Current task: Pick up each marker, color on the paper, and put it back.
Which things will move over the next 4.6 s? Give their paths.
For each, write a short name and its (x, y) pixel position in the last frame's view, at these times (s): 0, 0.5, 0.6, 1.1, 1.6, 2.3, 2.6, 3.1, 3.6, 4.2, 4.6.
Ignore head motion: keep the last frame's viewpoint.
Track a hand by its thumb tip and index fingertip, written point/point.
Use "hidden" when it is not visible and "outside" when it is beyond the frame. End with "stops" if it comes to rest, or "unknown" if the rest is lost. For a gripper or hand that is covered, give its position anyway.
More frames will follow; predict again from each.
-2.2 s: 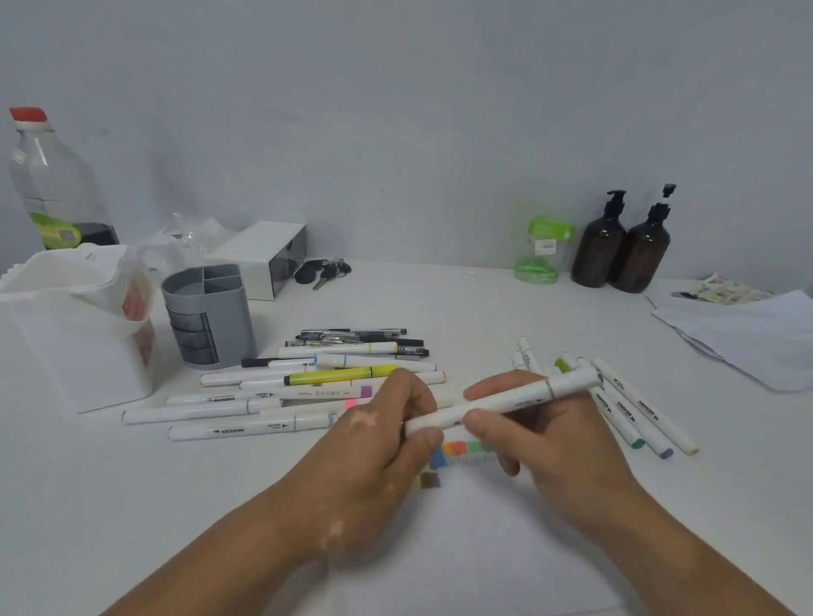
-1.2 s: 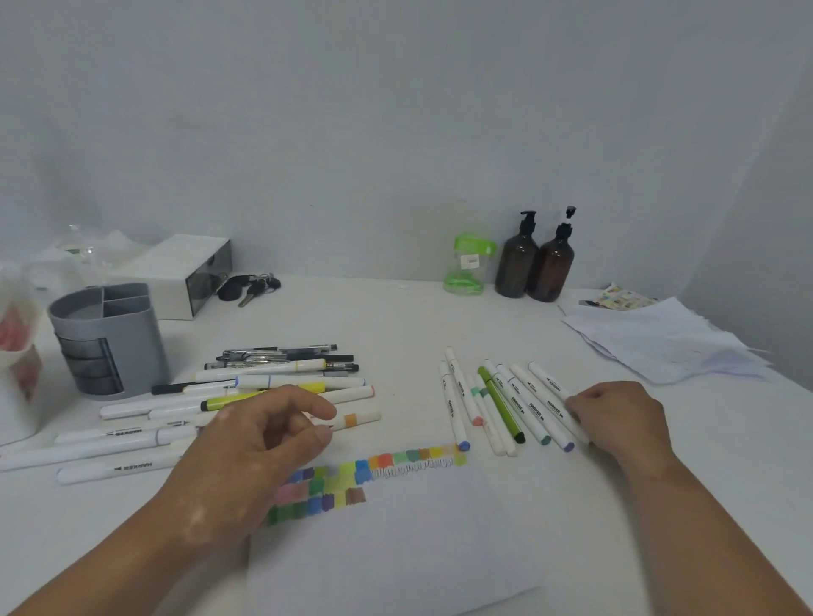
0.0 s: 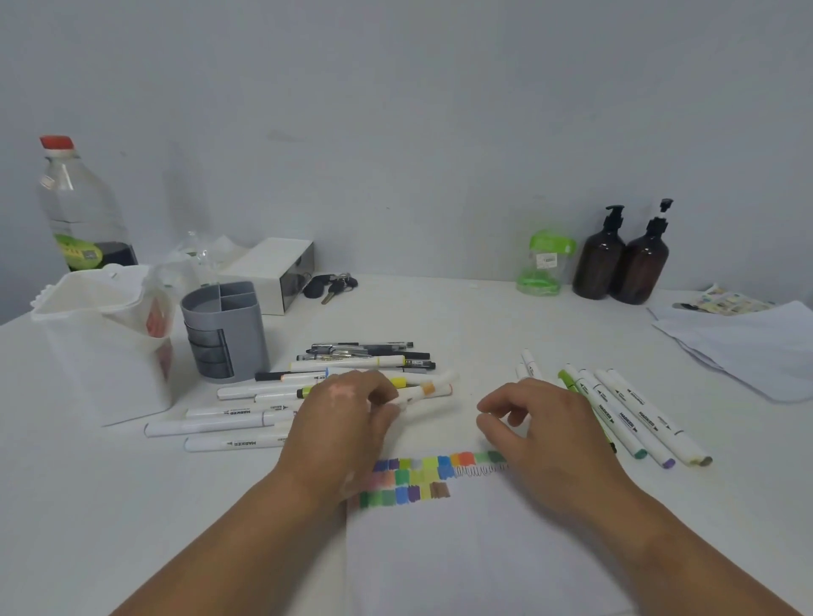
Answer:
white marker with orange band: (398, 401) (438, 402) (457, 405) (471, 413) (543, 408) (485, 453) (483, 457) (483, 456) (487, 451) (533, 408) (527, 402)
left hand: (395, 394)/(397, 395) (437, 413)/(424, 388) (430, 411)/(417, 382) (444, 413)/(442, 437) (477, 531)/(453, 452) (452, 520)/(434, 446) (452, 521)/(432, 444) (452, 523)/(432, 444) (452, 524)/(430, 444) (374, 418)/(401, 408) (424, 426)/(427, 430)
right hand: (482, 418)/(479, 419) (468, 431)/(474, 419) (488, 425)/(488, 415) (476, 424)/(474, 411) (517, 415)/(503, 421) (453, 470)/(446, 471) (451, 476)/(444, 477) (452, 473)/(449, 477) (458, 468)/(452, 472) (498, 414)/(498, 416) (505, 410)/(505, 405)

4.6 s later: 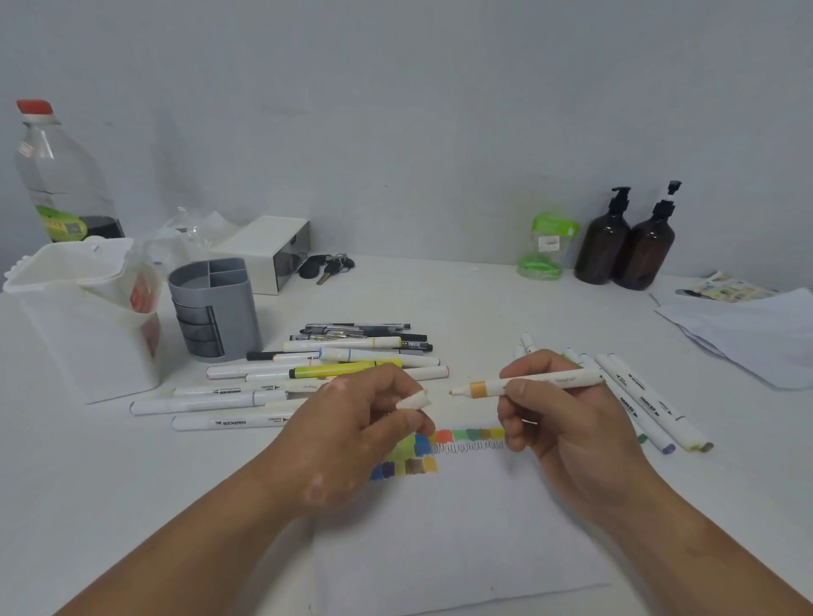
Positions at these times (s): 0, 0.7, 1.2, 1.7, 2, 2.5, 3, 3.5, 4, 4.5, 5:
white marker with orange band: (528, 384) (494, 400) (491, 400) (487, 402) (506, 382) hidden hidden hidden hidden hidden hidden
white marker with coral-red ends: (406, 373) (406, 373) (406, 373) (406, 373) (406, 373) (406, 373) (362, 379) (452, 351) (433, 385) (451, 376) (490, 377)
left hand: (419, 407)/(423, 412) (430, 419)/(457, 411) (426, 408)/(452, 407) (408, 391)/(411, 366) (412, 403)/(418, 417) (412, 414)/(414, 433) (401, 405)/(399, 422) (394, 395)/(389, 387) (407, 403)/(424, 404) (419, 394)/(421, 405) (445, 426)/(442, 405)
right hand: (504, 392)/(504, 387) (489, 408)/(480, 402) (485, 405)/(472, 401) (497, 415)/(502, 425) (515, 386)/(523, 398) (498, 376)/(506, 378) (439, 377)/(432, 371) (515, 369)/(511, 359) (486, 399)/(491, 380) (454, 407)/(446, 386) (468, 386)/(477, 393)

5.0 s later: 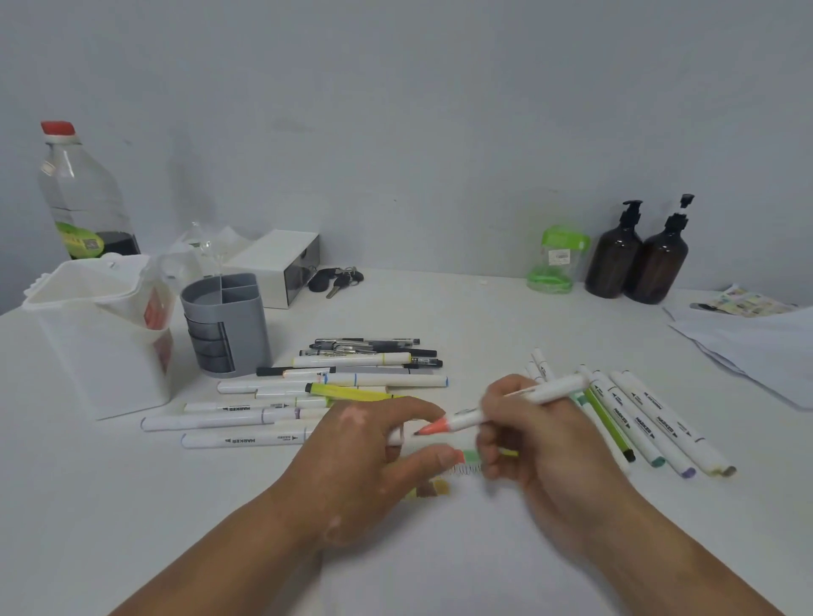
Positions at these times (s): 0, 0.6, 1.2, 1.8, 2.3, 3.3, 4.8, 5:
white marker with coral-red ends: (506, 405) (529, 442) (522, 447) (523, 444) (525, 443) (563, 402) (454, 426) (452, 428)
left hand: (457, 449)/(453, 426) (459, 525)/(440, 458) (455, 525)/(436, 458) (458, 528)/(437, 456) (456, 527)/(435, 458) (426, 415)/(433, 397) (411, 403)/(425, 391) (415, 403)/(419, 369)
right hand: (480, 407)/(489, 415) (467, 459)/(472, 462) (466, 478)/(472, 475) (469, 469)/(476, 470) (470, 467)/(479, 469) (524, 406)/(522, 409) (488, 455)/(483, 441) (481, 466)/(475, 453)

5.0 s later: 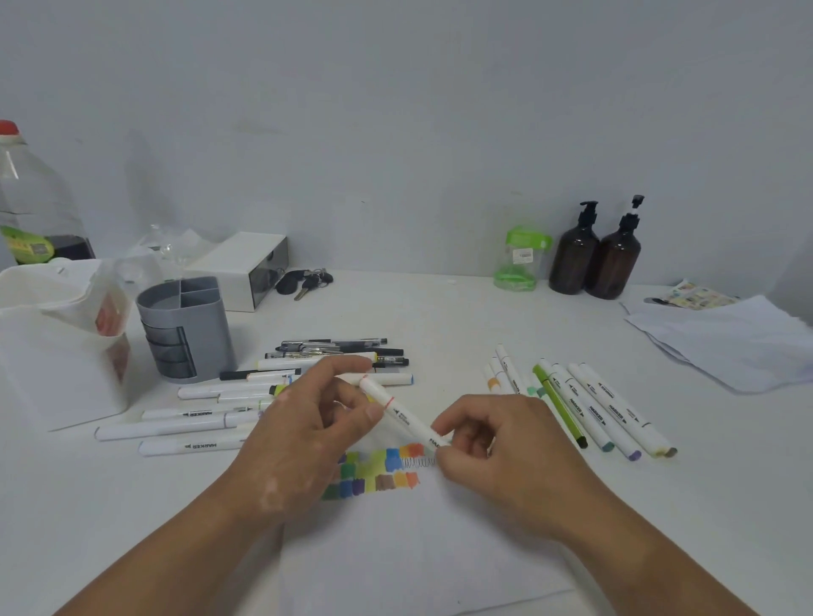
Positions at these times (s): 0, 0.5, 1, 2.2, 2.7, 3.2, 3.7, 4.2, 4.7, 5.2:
white marker with coral-red ends: (410, 423) (513, 390) hidden hidden hidden hidden hidden (480, 399) stops
white marker with pink band: (297, 425) (297, 425) (297, 425) (406, 388) (429, 409) (444, 415) (447, 424) (466, 431) (445, 444) (447, 443)
left hand: (375, 401)/(378, 368) (377, 418)/(376, 432) (268, 419)/(269, 424) (287, 414)/(291, 419) (396, 425)/(401, 430) (415, 434)/(416, 453) (426, 448)/(425, 439) (417, 521)/(392, 446) (407, 518)/(396, 442) (407, 519)/(393, 443)
right hand: (438, 459)/(433, 446) (507, 412)/(514, 411) (438, 422)/(430, 424) (425, 405)/(409, 403) (423, 423)/(419, 411) (411, 429)/(416, 430) (418, 432)/(425, 432) (432, 453)/(429, 455) (416, 463)/(411, 463) (421, 462)/(416, 464)

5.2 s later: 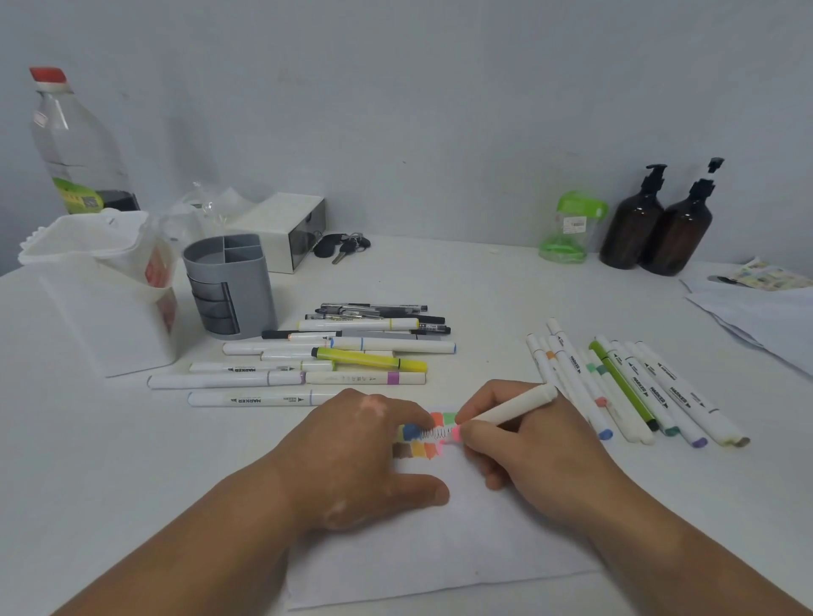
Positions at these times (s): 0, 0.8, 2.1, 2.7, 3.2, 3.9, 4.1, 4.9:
white marker with pink band: (500, 414) (508, 416) (557, 357) (526, 368) (523, 373) (518, 373) (555, 380) (526, 361)
left hand: (454, 488)/(438, 411) (455, 489)/(439, 410) (438, 394)/(437, 385) (446, 409)/(451, 397) (438, 399)/(447, 396) (414, 372)/(412, 331) (422, 388)/(426, 391) (419, 416)/(404, 431)
right hand: (469, 432)/(464, 434) (473, 434)/(470, 437) (510, 376)/(508, 377) (502, 386)/(486, 385) (487, 384)/(483, 387) (511, 394)/(520, 407) (549, 389)/(558, 407) (439, 336)/(424, 322)

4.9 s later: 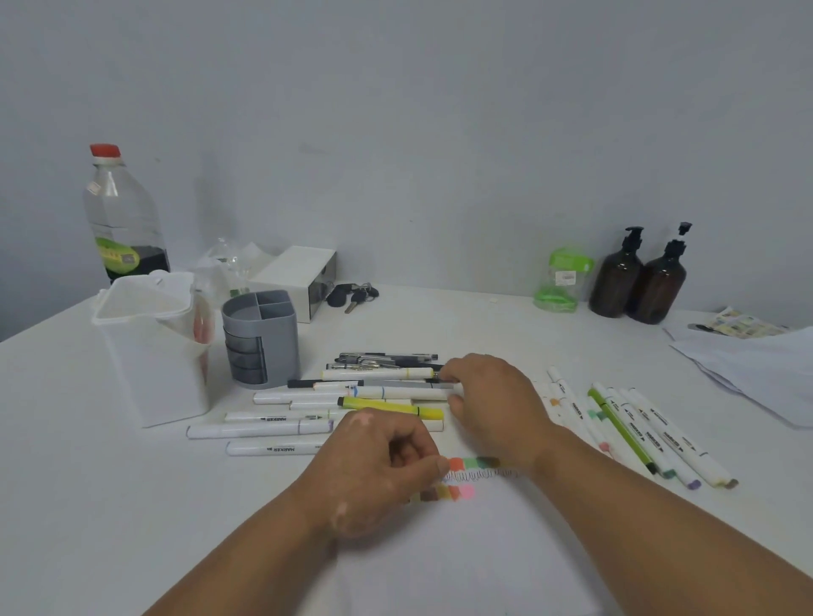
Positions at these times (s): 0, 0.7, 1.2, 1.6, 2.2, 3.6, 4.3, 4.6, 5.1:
white marker with blue ends: (400, 392) (485, 381) (507, 424) (515, 431) (569, 423) (522, 448) (561, 419) (577, 410) (575, 409)
left hand: (447, 463)/(435, 477) (440, 446)/(439, 441) (435, 443)/(452, 423) (466, 445)/(472, 456) (489, 541)/(463, 452) (472, 527)/(445, 457) (474, 524)/(443, 455) (387, 416)/(409, 398) (439, 425)/(451, 413)
right hand: (454, 385)/(438, 371) (482, 432)/(468, 412) (500, 439)/(489, 424) (483, 444)/(480, 433) (518, 437)/(506, 435) (469, 476)/(472, 477) (497, 439)/(497, 436) (508, 415)/(517, 420) (521, 415)/(519, 411)

